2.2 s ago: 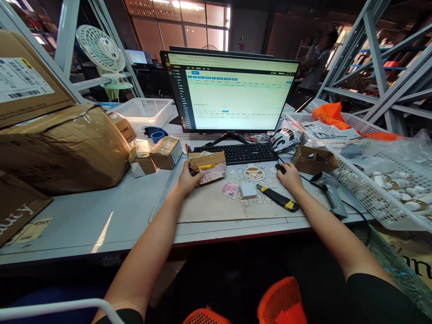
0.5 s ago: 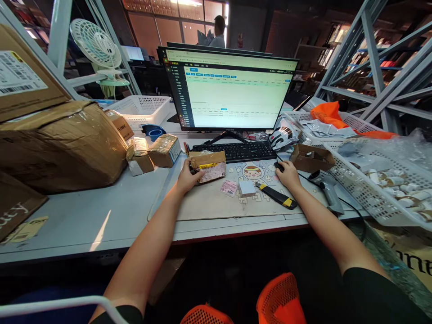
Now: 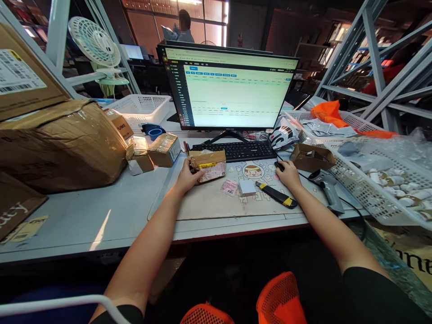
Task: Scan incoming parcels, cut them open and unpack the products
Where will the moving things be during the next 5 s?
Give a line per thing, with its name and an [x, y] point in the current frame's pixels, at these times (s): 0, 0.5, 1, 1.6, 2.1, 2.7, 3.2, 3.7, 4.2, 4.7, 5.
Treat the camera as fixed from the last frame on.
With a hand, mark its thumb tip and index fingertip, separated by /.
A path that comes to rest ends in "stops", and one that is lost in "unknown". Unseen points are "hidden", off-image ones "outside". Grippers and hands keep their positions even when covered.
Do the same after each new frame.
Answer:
small open cardboard box with yellow tape: [208, 166] [208, 166] [208, 166] [208, 166] [208, 166] [164, 167] [162, 169] stops
left hand: [204, 171]/[195, 159] [204, 171]/[196, 159] [204, 171]/[196, 159] [204, 171]/[195, 160] [203, 171]/[195, 160] [167, 178]/[147, 170] [218, 171]/[214, 161] [220, 161]/[212, 154] stops

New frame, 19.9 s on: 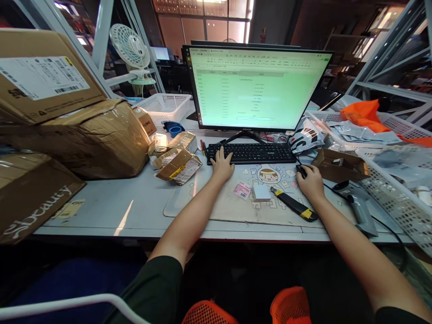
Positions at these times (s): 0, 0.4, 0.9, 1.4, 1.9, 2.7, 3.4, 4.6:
black wired computer mouse: [302, 172] [300, 172] [300, 173] [300, 174] [301, 174] [300, 174] [301, 173] [307, 181]
right hand: [298, 173]/[299, 166] [297, 173]/[298, 167] [296, 175]/[298, 169] [297, 175]/[298, 169] [298, 175]/[299, 169] [297, 175]/[298, 169] [298, 174]/[297, 167] [304, 182]/[303, 176]

